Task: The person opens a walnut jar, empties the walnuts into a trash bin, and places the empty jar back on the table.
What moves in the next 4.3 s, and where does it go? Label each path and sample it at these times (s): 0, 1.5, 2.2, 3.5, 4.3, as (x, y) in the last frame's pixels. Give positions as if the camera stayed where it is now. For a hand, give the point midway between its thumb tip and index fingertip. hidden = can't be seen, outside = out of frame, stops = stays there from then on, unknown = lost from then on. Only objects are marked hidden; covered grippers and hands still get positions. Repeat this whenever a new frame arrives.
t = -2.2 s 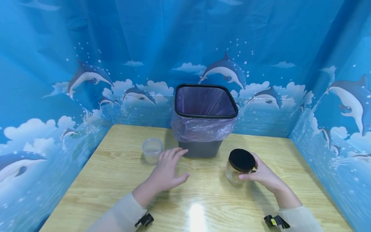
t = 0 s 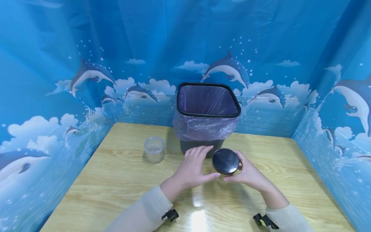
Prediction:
black jar lid: (225, 161) (217, 165) (215, 162) (208, 161) (205, 162)
left hand: (215, 160) (218, 165) (216, 162) (209, 162) (208, 164)
right hand: (225, 165) (218, 167) (218, 165) (221, 167) (220, 168)

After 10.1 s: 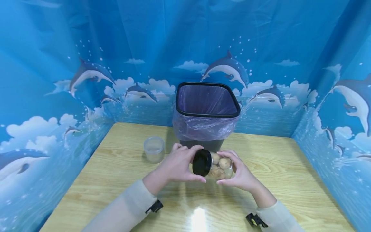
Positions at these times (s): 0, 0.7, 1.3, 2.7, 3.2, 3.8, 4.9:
black jar lid: (202, 162) (202, 162) (202, 163) (200, 161) (199, 160) (195, 160) (188, 167)
left hand: (204, 164) (204, 164) (205, 165) (202, 162) (201, 160) (197, 159) (190, 167)

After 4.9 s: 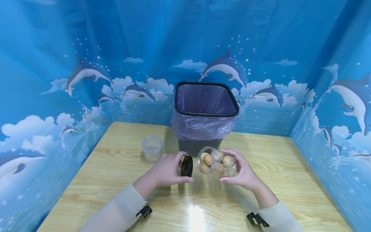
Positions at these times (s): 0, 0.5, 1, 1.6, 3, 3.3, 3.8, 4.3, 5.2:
black jar lid: (187, 166) (185, 172) (183, 175) (180, 176) (177, 177) stops
left hand: (189, 166) (187, 171) (185, 175) (180, 175) (174, 178) (173, 178) (173, 179) (173, 179) (181, 160)

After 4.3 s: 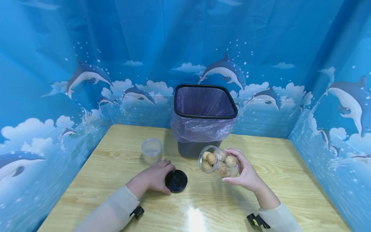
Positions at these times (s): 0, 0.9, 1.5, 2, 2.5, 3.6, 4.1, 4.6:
clear plastic jar: (220, 162) (220, 161) (220, 161) (221, 161) (221, 161) (222, 159) (230, 152) (245, 135)
walnuts: (219, 164) (219, 162) (220, 162) (220, 162) (221, 162) (222, 160) (229, 153) (244, 136)
left hand: (172, 181) (180, 162) (179, 138) (181, 126) (183, 118) unknown
right hand: (225, 166) (225, 164) (226, 164) (227, 164) (227, 164) (228, 161) (236, 155) (250, 138)

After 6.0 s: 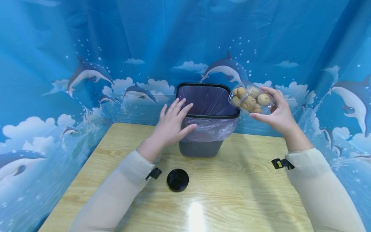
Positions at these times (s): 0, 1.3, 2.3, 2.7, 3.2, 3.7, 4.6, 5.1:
clear plastic jar: (251, 99) (245, 98) (244, 99) (243, 98) (241, 99) (240, 99) (237, 100) (235, 100)
walnuts: (250, 100) (243, 99) (241, 100) (240, 100) (239, 99) (235, 103) (235, 103) (228, 105)
right hand: (256, 101) (248, 99) (246, 98) (244, 98) (243, 98) (241, 99) (239, 100) (238, 100)

